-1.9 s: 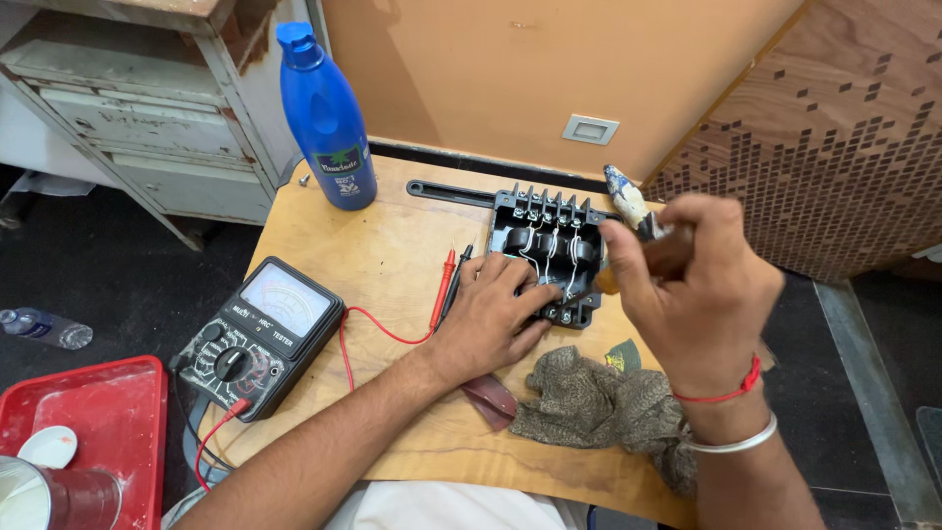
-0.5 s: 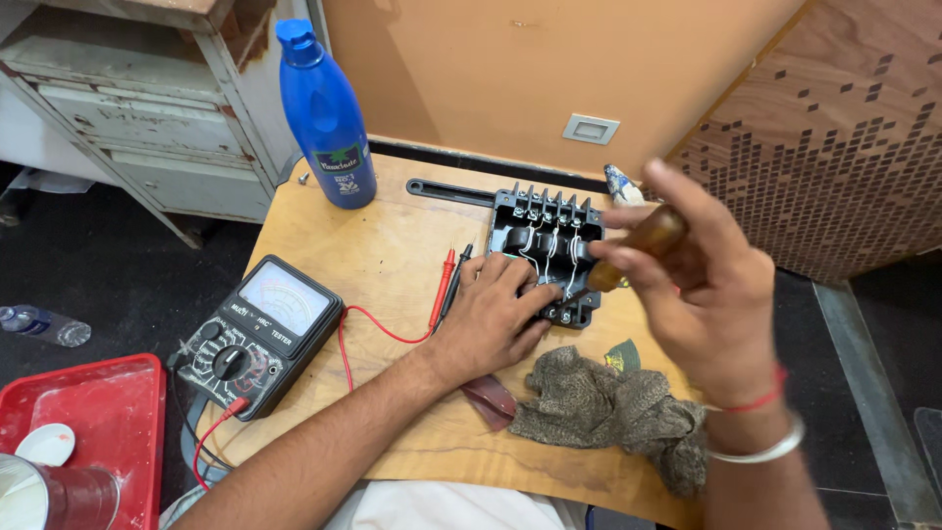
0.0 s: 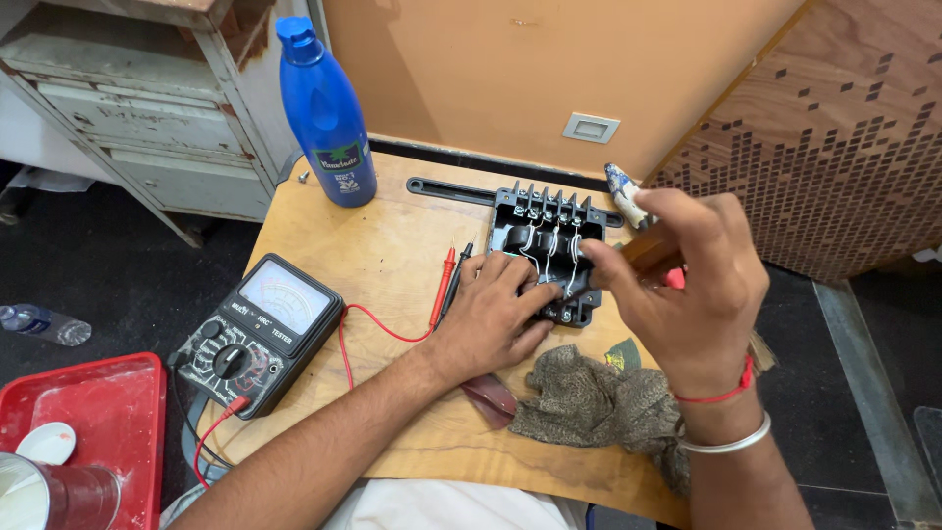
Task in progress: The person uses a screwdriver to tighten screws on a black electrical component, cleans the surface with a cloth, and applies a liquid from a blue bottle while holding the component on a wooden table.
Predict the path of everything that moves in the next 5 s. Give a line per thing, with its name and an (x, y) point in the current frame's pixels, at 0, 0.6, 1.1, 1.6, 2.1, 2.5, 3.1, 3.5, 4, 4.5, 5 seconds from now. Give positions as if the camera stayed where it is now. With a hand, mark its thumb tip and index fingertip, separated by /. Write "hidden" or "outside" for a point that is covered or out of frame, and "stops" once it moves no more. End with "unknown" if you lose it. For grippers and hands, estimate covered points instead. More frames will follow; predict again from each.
amber-handled screwdriver: (626, 262) (609, 253) (613, 255) (612, 252) (615, 269) (608, 262) (611, 250) (617, 268) (609, 260) (613, 278) (622, 271)
right hand: (597, 244)/(647, 174) (605, 237)/(652, 170) (614, 248)/(648, 188) (593, 243)/(649, 173) (612, 234)/(659, 182) (616, 248)/(626, 196) (634, 225)/(643, 171) (609, 210)/(659, 196) (595, 232)/(615, 190) (624, 266)/(625, 283) (716, 193)/(655, 237)

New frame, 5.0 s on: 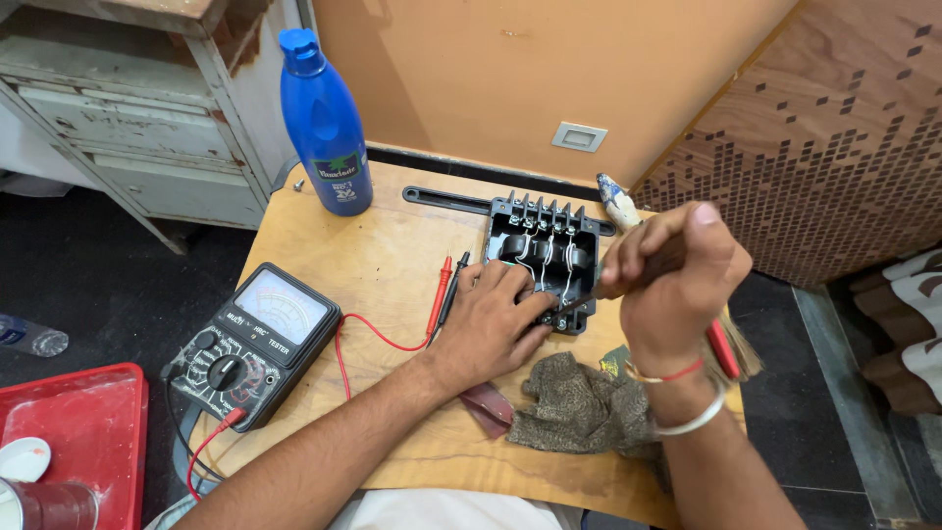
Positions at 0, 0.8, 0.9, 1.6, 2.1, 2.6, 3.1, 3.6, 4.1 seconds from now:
amber-handled screwdriver: (621, 281) (610, 277) (611, 273) (616, 277) (604, 275) (610, 269) (607, 275) (601, 279) (602, 262)
right hand: (711, 208)/(652, 248) (633, 223)/(633, 243) (644, 230)/(625, 249) (651, 236)/(611, 278) (680, 187)/(641, 236) (676, 207)/(647, 269) (678, 220)/(627, 267) (652, 209)/(610, 240) (666, 175)/(637, 240)

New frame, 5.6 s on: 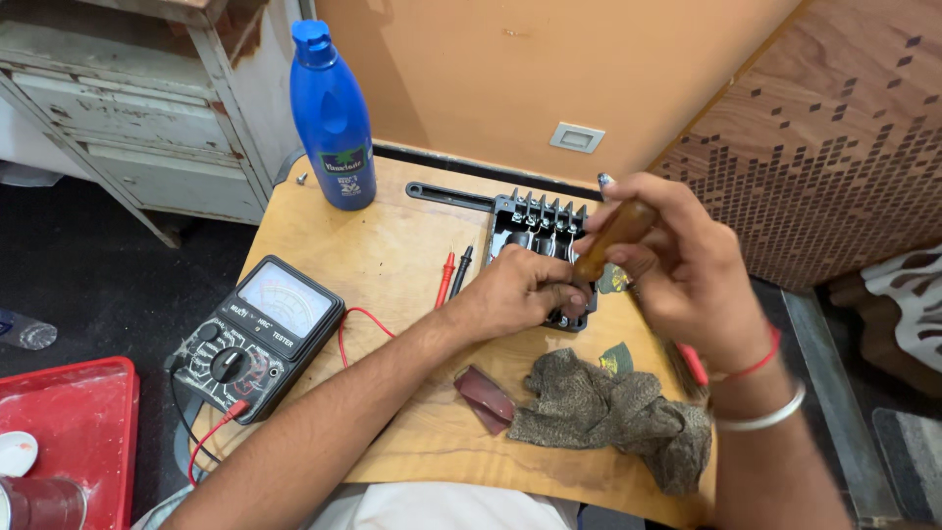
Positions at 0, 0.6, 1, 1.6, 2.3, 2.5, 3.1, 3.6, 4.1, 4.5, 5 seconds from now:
amber-handled screwdriver: (605, 249) (625, 259) (596, 269) (635, 254) (597, 250) (609, 270) (614, 281) (628, 275) (614, 251) (601, 257) (609, 286)
left hand: (574, 296)/(584, 294) (584, 304)/(589, 295) (580, 313)/(585, 298) (579, 308)/(582, 299) (570, 298)/(582, 294) (572, 310)/(577, 296) (573, 315)/(581, 303) (571, 307)/(581, 299) (576, 294)/(586, 287) (585, 310)/(588, 297) (537, 326)/(547, 288)
right hand: (604, 241)/(612, 181) (614, 239)/(666, 185) (603, 270)/(610, 204) (680, 258)/(651, 287) (643, 216)/(646, 246) (689, 224)/(639, 257) (704, 232)/(645, 262) (686, 223)/(639, 260) (658, 193)/(632, 243) (623, 233)/(639, 269) (681, 226)/(635, 269)

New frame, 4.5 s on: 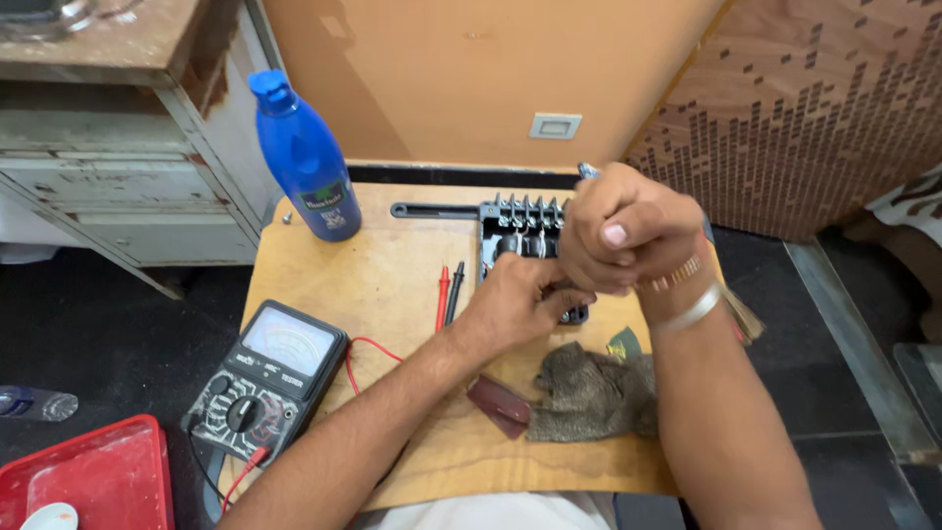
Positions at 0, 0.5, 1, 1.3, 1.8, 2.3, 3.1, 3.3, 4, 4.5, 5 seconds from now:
amber-handled screwdriver: (592, 258) (605, 282) (591, 260) (619, 262) (631, 260) (629, 271) (710, 293) (711, 306) (694, 298) (691, 300) (687, 304)
small silver screw: (287, 218) (287, 218) (287, 218) (287, 218) (287, 218) (303, 219) hidden hidden (537, 305) (546, 317) hidden
left hand: (589, 305)/(590, 291) (545, 325)/(550, 287) (543, 324)/(543, 290) (545, 326)/(543, 293) (461, 360)/(484, 305) (299, 226)/(297, 217) (535, 335)/(540, 325) (536, 341)/(539, 323) (543, 309)/(542, 282) (551, 330)/(552, 316) (543, 326)/(546, 315)
right hand: (608, 233)/(631, 262) (666, 214)/(629, 261) (619, 210)/(634, 260) (672, 199)/(645, 257) (695, 197)/(663, 257) (687, 215)/(661, 265) (834, 246)/(775, 298) (824, 267)/(769, 309) (822, 270)/(765, 308) (823, 277)/(765, 311) (804, 282)/(756, 310)

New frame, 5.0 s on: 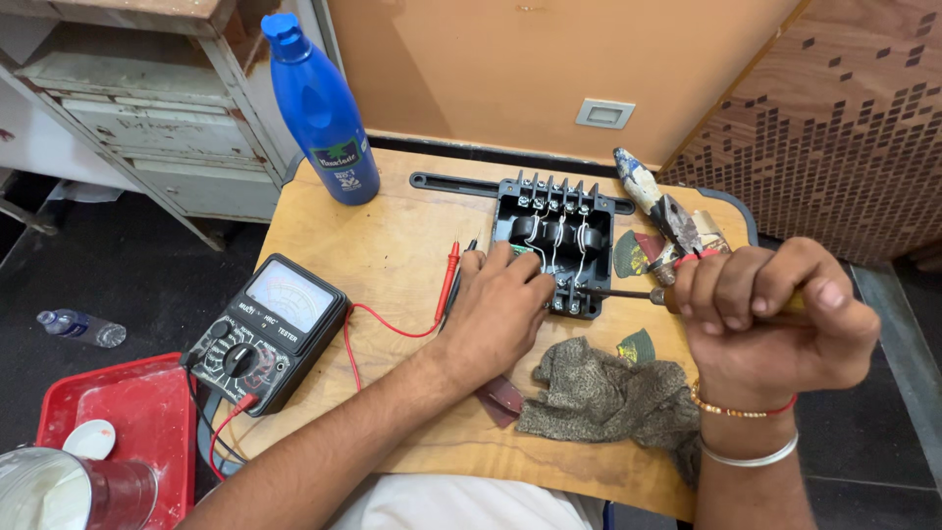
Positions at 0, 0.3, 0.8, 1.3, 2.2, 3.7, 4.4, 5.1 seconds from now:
amber-handled screwdriver: (692, 300) (685, 298) (679, 302) (677, 305) (651, 307) (670, 313) (667, 313) (786, 320)
small silver screw: hidden hidden hidden (548, 285) hidden hidden hidden (519, 310)
left hand: (538, 309)/(543, 299) (534, 301)/(542, 298) (546, 302)/(550, 296) (535, 319)/(534, 314) (531, 314)/(544, 295) (538, 323)/(544, 296) (542, 297)/(564, 283) (522, 320)/(519, 299)
right hand: (831, 287)/(770, 315) (819, 293)/(766, 315) (808, 310)/(759, 326) (802, 313)/(755, 327) (775, 313)/(739, 330) (779, 345)/(742, 351) (770, 345)/(737, 349) (696, 296)/(697, 291)

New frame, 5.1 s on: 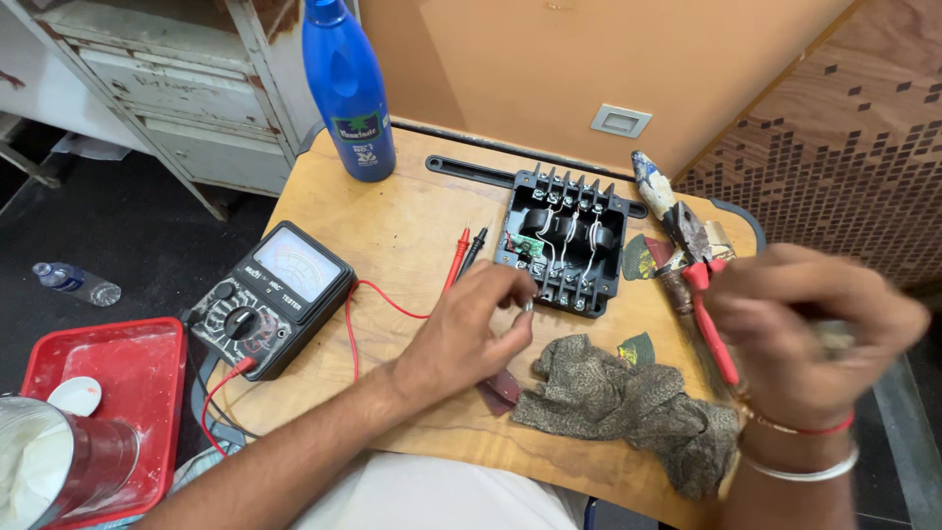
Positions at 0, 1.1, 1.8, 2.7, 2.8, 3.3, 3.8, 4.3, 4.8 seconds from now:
amber-handled screwdriver: (807, 331) (646, 303) (638, 282) (634, 326) (630, 326) (635, 314) (621, 331) (627, 338) (645, 341)
small silver screw: (527, 305) (559, 288) hidden (539, 287) (541, 291) (542, 289) (540, 288) (541, 284) hidden
left hand: (530, 315)/(529, 294) (553, 292)/(549, 248) (525, 325)/(529, 267) (520, 309)/(517, 265) (520, 310)/(517, 265) (520, 311)/(517, 264) (522, 313)/(517, 267) (526, 311)/(522, 265) (536, 311)/(538, 280)
right hand: (716, 302)/(717, 296) (566, 301)/(565, 281) (556, 299)/(559, 288) (534, 310)/(554, 308) (537, 309)/(554, 310) (538, 304)/(554, 316) (534, 299)/(553, 321) (537, 308)/(543, 300) (554, 312)/(550, 298)

